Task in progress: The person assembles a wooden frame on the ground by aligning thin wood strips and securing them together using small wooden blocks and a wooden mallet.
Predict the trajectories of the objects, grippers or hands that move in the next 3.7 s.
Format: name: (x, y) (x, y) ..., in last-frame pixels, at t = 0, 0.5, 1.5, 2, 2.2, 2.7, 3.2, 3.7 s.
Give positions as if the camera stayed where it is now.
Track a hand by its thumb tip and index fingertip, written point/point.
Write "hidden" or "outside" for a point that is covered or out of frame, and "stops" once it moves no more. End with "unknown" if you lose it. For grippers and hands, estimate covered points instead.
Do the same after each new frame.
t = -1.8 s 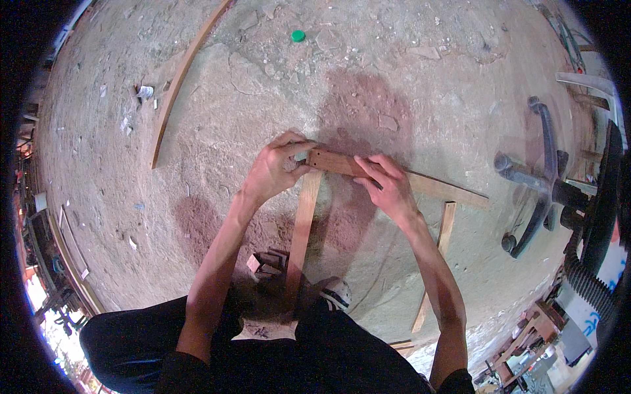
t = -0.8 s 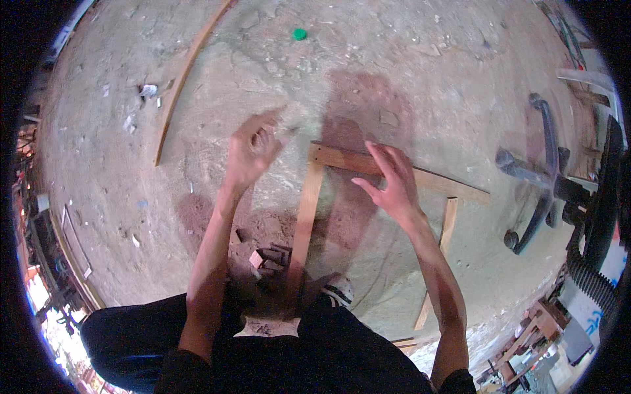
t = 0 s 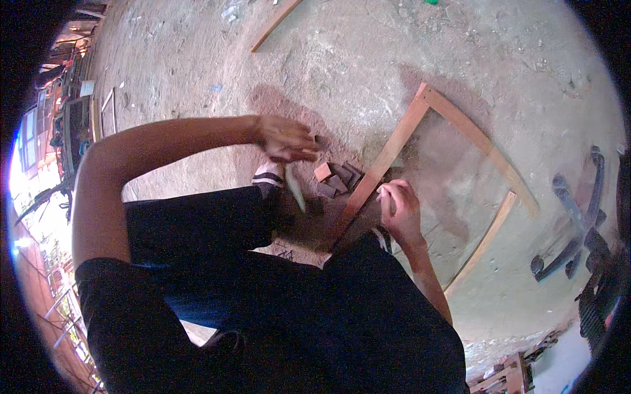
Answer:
wooden mallet: hidden hidden hidden (340, 351) (340, 351) (324, 342) (372, 351) (444, 353)
left hand: (293, 160)/(311, 158) (207, 196)/(210, 188) (271, 159)/(268, 158) (217, 72)/(219, 68) (238, 14)/(246, 11) (395, 89)/(409, 96) (489, 58)/(486, 58) (448, 88)/(450, 89)
right hand: (385, 190)/(382, 191) (346, 211)/(348, 204) (417, 276)/(422, 275) (358, 336)/(358, 338) (320, 329)/(310, 335) (299, 341)/(313, 343) (347, 337)/(340, 342) (431, 344)/(424, 345)

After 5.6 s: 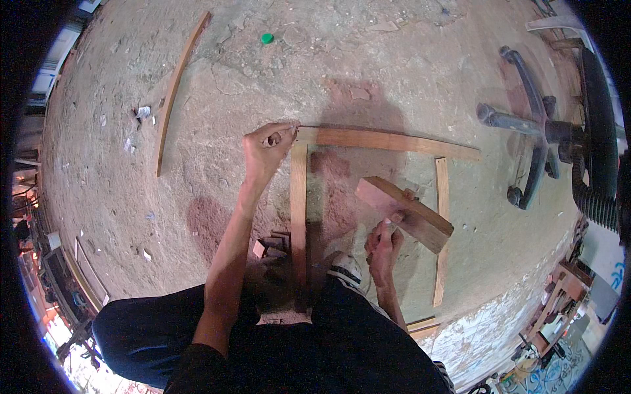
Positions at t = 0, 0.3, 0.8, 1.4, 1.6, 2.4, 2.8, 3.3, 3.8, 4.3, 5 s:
wooden mallet: (402, 214) (404, 215) (404, 214) (407, 211) (408, 198) (386, 211) (385, 212) (388, 213) (392, 210) (386, 208) (391, 212)
small thin nail: (295, 130) (296, 130) (300, 130) (301, 134) (301, 134) (303, 134) (303, 134) (304, 132) (302, 132) (305, 132) (265, 127)
left hand: (290, 133)/(293, 124) (292, 133)/(295, 123) (298, 134)/(298, 125) (298, 139)/(297, 128) (299, 141)/(298, 130) (305, 141)/(299, 131) (306, 139)/(300, 129) (302, 134)/(299, 124) (301, 135)/(298, 125) (306, 137)/(303, 126) (265, 130)/(263, 129)
right hand: (387, 218)/(379, 234) (387, 217)/(380, 234) (390, 217)/(382, 233) (387, 219)/(383, 225) (396, 206)/(393, 223) (374, 217)/(372, 234) (372, 219)/(371, 234) (373, 220)/(372, 239) (376, 218)/(373, 233) (369, 221)/(367, 229) (393, 225)/(398, 231)

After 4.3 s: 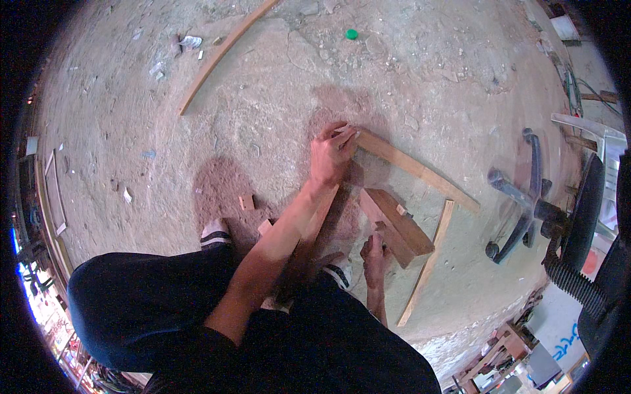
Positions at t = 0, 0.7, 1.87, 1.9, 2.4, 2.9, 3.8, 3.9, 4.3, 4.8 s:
wood strip with drilled end: (422, 171) (422, 171) (430, 176) (430, 176) (428, 178) (437, 181) (431, 189) stops
wood strip with drilled end: (317, 223) (317, 223) (356, 150) (357, 150) (357, 151) (354, 149) (333, 214) stops
wooden mallet: (394, 227) (395, 232) (382, 235) stops
small thin nail: (356, 134) (322, 113) (360, 160) (360, 160) hidden hidden (344, 148) (346, 146) stops
left hand: (355, 139)/(356, 128) (321, 116)/(318, 114) (362, 173)/(351, 147) (362, 173)/(352, 147) (358, 172)/(354, 142) (364, 155)/(359, 131) (358, 157)/(346, 142) (360, 155)/(349, 141) (360, 151)/(348, 142) (361, 149)/(348, 142)
right hand: (373, 233)/(369, 240) (391, 243)/(394, 250) (376, 154)/(380, 134) (376, 154)/(380, 134) (375, 159)/(382, 137) (386, 164)/(398, 143) (375, 173)/(388, 153) (374, 173)/(387, 153) unknown

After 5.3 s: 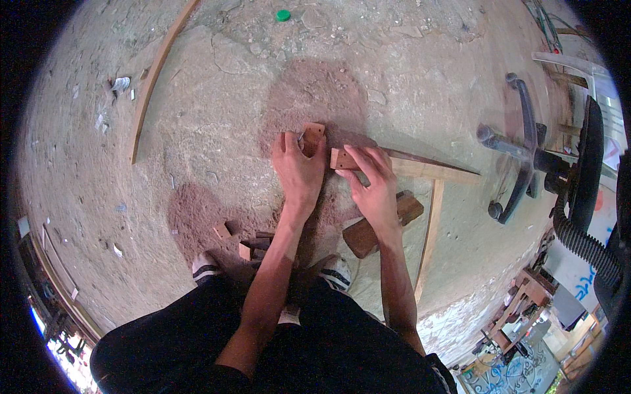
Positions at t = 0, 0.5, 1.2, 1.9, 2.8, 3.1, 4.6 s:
wood strip with drilled end: (412, 168) (414, 170) (416, 170) (417, 171) (411, 169) (409, 176) (401, 190)
wood strip with drilled end: (310, 227) (310, 227) (311, 228) (312, 229) (249, 270) (281, 269) (287, 265)
small thin nail: (301, 139) (308, 129) (303, 128) (307, 130) hidden hidden hidden
left hand: (320, 139)/(300, 142) (327, 142)/(306, 131) (326, 144)/(304, 126) (322, 141)/(309, 122) (231, 184)/(220, 189) (284, 188)/(267, 176) (285, 179)/(269, 182)
right hand: (342, 172)/(349, 145) (342, 173)/(349, 146) (344, 175)/(352, 147) (343, 176)/(351, 149) (340, 164)/(345, 142) (338, 171)/(340, 147) (321, 201)/(323, 178)

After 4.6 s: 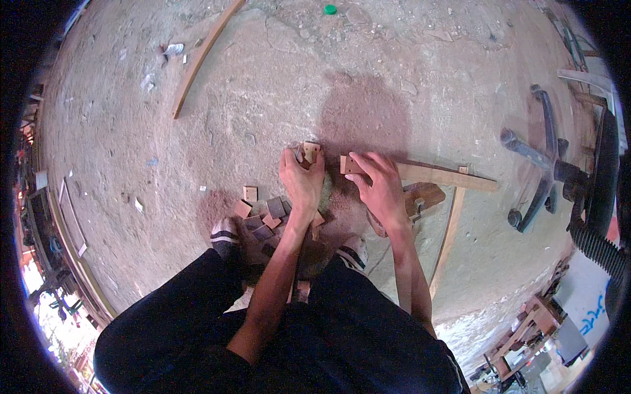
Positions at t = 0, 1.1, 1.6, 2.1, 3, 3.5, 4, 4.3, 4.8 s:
wood strip with drilled end: (426, 173) (430, 176) (426, 175) (427, 175) (426, 175) (428, 175) (416, 175) (405, 169) (401, 167)
wood strip with drilled end: (307, 236) (302, 240) (300, 236) (301, 237) (300, 236) (303, 234) (301, 225) stops
left hand: (318, 152)/(303, 154) (313, 159)/(298, 160) (312, 159)/(296, 163) (313, 158)/(296, 162) (312, 160)/(298, 160) (315, 161)/(298, 158) (303, 153)/(296, 152) stops
right hand: (350, 175)/(354, 154) (342, 182)/(343, 161) (340, 178)/(343, 156) (340, 178)/(343, 157) (342, 178)/(342, 158) (343, 178)/(346, 158) (333, 179)/(337, 157) (329, 166)/(328, 145) (330, 160)/(327, 141)

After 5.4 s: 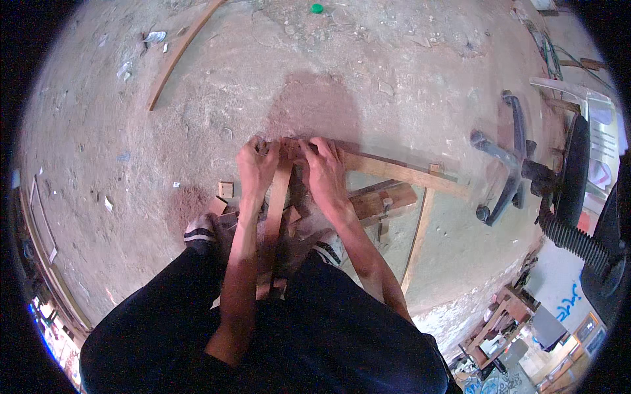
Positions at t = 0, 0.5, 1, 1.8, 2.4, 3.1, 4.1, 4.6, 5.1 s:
wood strip with drilled end: (390, 170) (387, 195) (386, 187) (391, 192) (391, 192) (382, 188) stops
wood strip with drilled end: (274, 217) (273, 218) (280, 225) (279, 228) (276, 228) (274, 221) (285, 223) stops
left hand: (276, 140)/(266, 150) (278, 144)/(269, 151) (292, 151)/(276, 154) (288, 164)/(272, 158) (291, 153)/(271, 153) (287, 146)/(274, 146) (293, 153)/(280, 148) stops
right hand: (309, 165)/(305, 143) (322, 171)/(323, 150) (325, 157)/(325, 137) (331, 156)/(339, 139) (328, 157)/(336, 139) (309, 160)/(314, 144) (319, 156)/(327, 140) stops

